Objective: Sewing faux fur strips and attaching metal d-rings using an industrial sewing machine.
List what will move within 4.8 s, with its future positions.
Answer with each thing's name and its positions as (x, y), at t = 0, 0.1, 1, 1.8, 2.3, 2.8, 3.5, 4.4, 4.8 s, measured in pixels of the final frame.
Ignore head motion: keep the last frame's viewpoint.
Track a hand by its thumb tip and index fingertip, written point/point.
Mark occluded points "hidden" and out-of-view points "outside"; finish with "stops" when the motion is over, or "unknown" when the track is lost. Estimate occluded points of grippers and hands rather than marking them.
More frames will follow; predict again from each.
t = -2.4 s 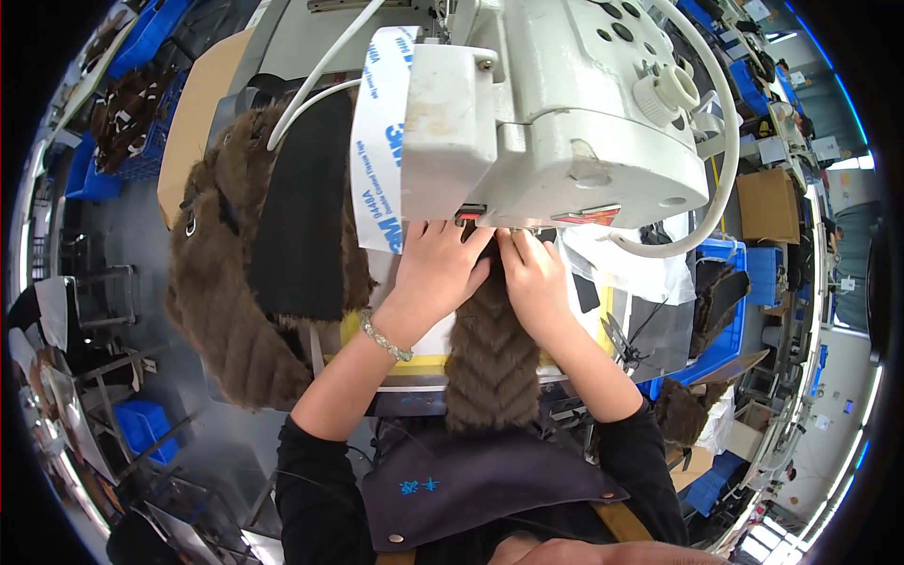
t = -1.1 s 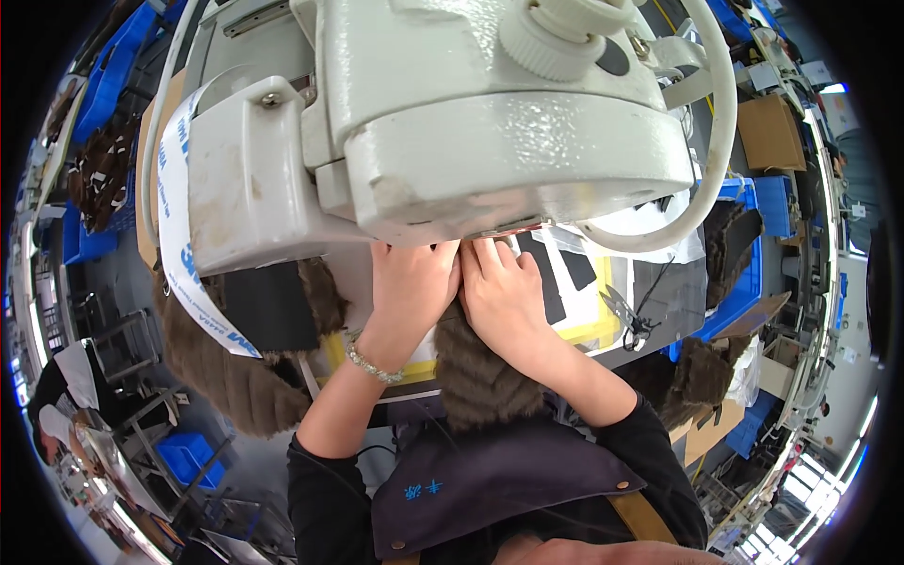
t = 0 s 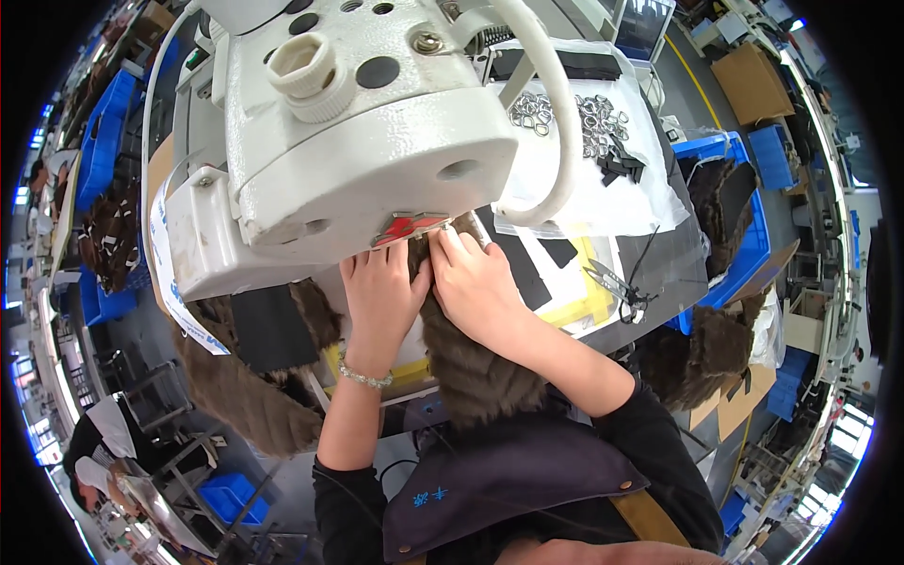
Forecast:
brown faux fur strip with D-ring: (469, 339) (469, 340) (470, 341) (477, 334) (486, 365) (495, 378) (499, 384) (499, 387) (502, 393)
left hand: (422, 257)/(402, 225) (420, 257)/(399, 227) (426, 268)/(405, 235) (451, 317)/(440, 257) (466, 390)/(455, 310) (461, 354)/(423, 307) (462, 354)/(433, 332) (462, 351)/(451, 324) (476, 360)/(457, 353)
right hand: (445, 272)/(441, 237) (443, 271)/(439, 237) (444, 279)/(439, 229) (481, 293)/(476, 262) (482, 349)/(487, 333) (483, 345)/(490, 339) (496, 326)/(492, 347) (503, 332)/(496, 350) (495, 343)/(494, 355)

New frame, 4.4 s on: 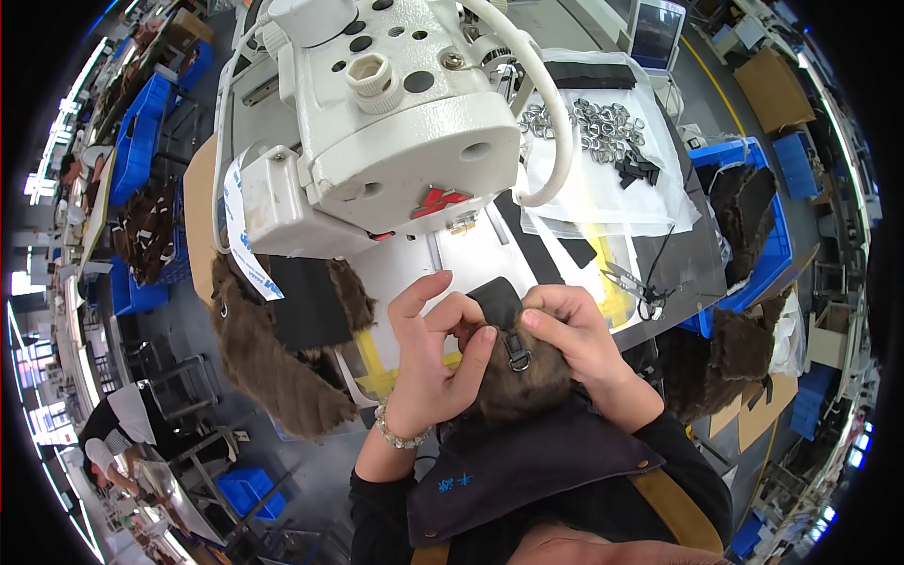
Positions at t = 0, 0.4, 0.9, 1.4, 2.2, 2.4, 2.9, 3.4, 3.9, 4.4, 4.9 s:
brown faux fur strip with D-ring: (520, 376) (522, 382) (525, 384) (542, 371) (715, 354) (722, 362) (774, 335) stops
left hand: (485, 333)/(475, 307) (498, 342)/(480, 333) (509, 347)/(491, 302) (545, 395)/(540, 314) (585, 401)/(611, 359) (570, 377)/(592, 338) (548, 308)/(557, 277) (532, 310)/(550, 294) (548, 308)/(562, 284) (548, 318)/(561, 285) (545, 319)/(559, 287)
right hand: (522, 315)/(516, 332) (515, 325)/(515, 337) (517, 330)/(517, 342) (560, 384)/(563, 354) (765, 347)/(773, 351) (775, 355)/(792, 356) (741, 175)/(748, 161) (638, 78)/(644, 49) (634, 85)/(655, 71) (638, 85)/(660, 73) (642, 55)/(646, 18)

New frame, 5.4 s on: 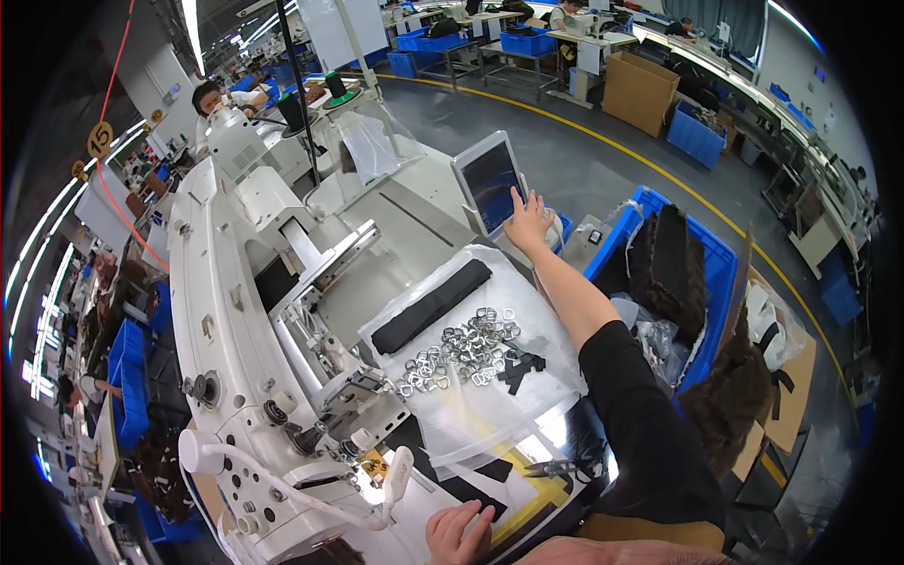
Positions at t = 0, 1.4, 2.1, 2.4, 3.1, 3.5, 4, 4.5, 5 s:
small black loop tab: hidden hidden hidden hidden (504, 396) (464, 501) (466, 492) (461, 503) (462, 502)
left hand: (494, 527)/(488, 508) (489, 522)/(479, 501) (483, 515)/(479, 509) (501, 512)/(499, 497) (491, 509)/(489, 495) (463, 504)/(459, 497) (466, 504)/(462, 497) (457, 509)/(459, 506) (456, 512)/(458, 508)
right hand: (508, 225)/(514, 188) (510, 221)/(520, 190) (510, 224)/(522, 197) (522, 208)/(532, 184) (549, 431)/(510, 405) (485, 501)/(469, 491) (474, 494)/(467, 489) (476, 500)/(470, 499) (476, 501)/(471, 499)

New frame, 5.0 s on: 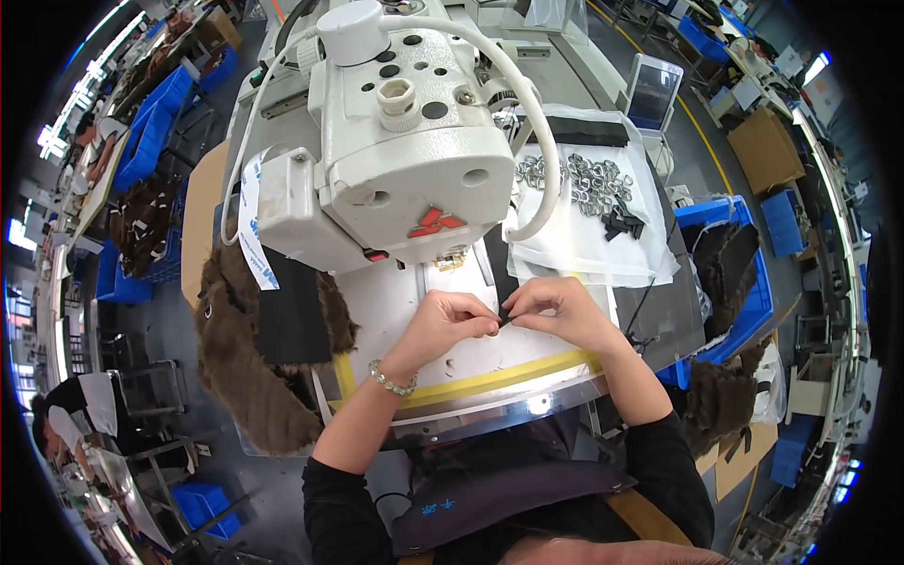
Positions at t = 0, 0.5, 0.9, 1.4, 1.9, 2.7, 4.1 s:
long black fabric strap: (501, 273) (501, 273) (501, 273) (501, 273) (501, 273) (502, 300) (461, 299)
right hand: (519, 323)/(516, 319) (519, 326)/(516, 318) (519, 328)/(516, 320) (512, 327)/(508, 320) (504, 324)/(501, 317) (511, 302)/(489, 286) (489, 338)/(465, 317)

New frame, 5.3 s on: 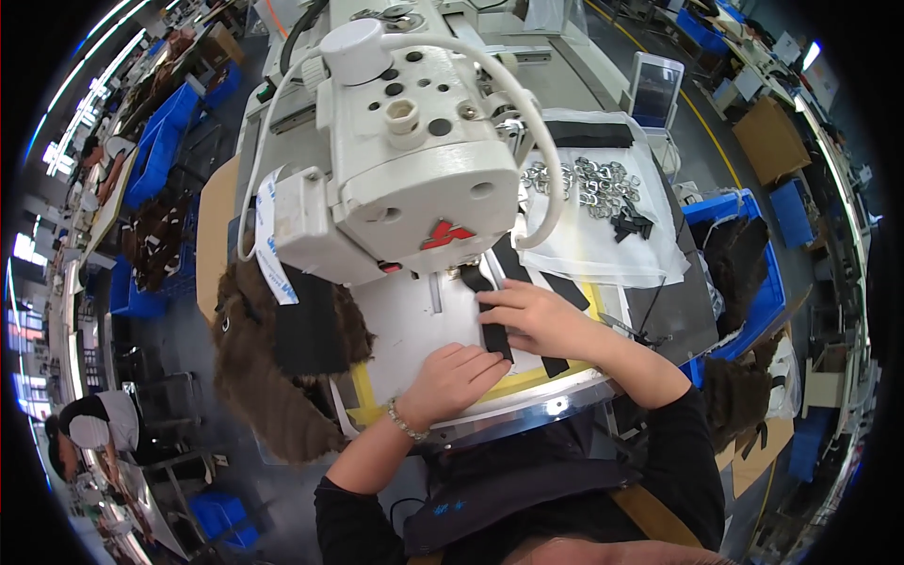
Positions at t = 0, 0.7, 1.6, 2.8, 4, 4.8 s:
brown faux fur strip with black backing: (311, 318) (311, 318) (311, 318) (311, 318) (456, 409) (491, 404)
long black fabric strap: (490, 314) (492, 315) (466, 277) hidden hidden hidden
left hand: (491, 374)/(504, 364) (496, 379)/(508, 367) (498, 339)/(482, 293) (504, 332)/(484, 281) (482, 469)/(477, 456) (458, 402)/(486, 382)
right hand: (510, 343)/(485, 323) (511, 304)/(479, 291) (506, 308)/(490, 294) (512, 303)/(500, 286) (492, 383)/(452, 366) (536, 409)/(502, 395)

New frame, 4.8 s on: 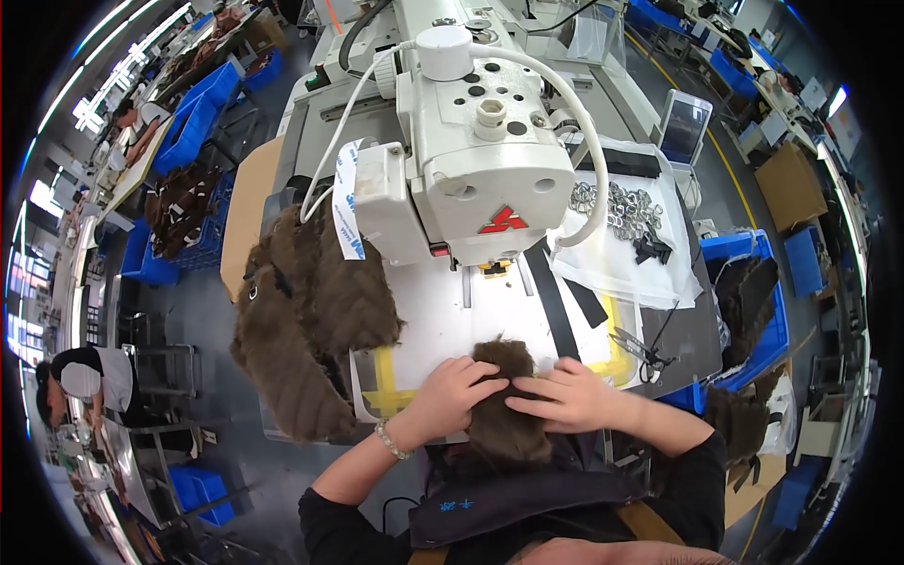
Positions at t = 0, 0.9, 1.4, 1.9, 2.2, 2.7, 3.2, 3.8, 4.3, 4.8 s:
brown faux fur strip with black backing: (506, 403) (518, 403) (519, 401) (520, 400) (521, 399) (521, 400) (523, 411) (514, 377) (517, 382) (517, 389)
left hand: (472, 400)/(503, 381) (492, 400)/(517, 386) (496, 398)/(518, 385) (497, 399)/(519, 386) (496, 399)/(519, 384) (497, 401)/(513, 386) (490, 409)/(509, 394) (476, 367)/(484, 357) (479, 360)/(485, 346) (493, 364)/(490, 359)
right hand: (546, 413)/(518, 394) (501, 327)/(498, 299) (495, 319)/(500, 291) (499, 321)/(499, 289) (498, 322)/(502, 293) (513, 332)/(511, 301) (560, 403)/(524, 369) (540, 355)/(530, 344) (535, 347)/(521, 332) (526, 353)/(518, 339)

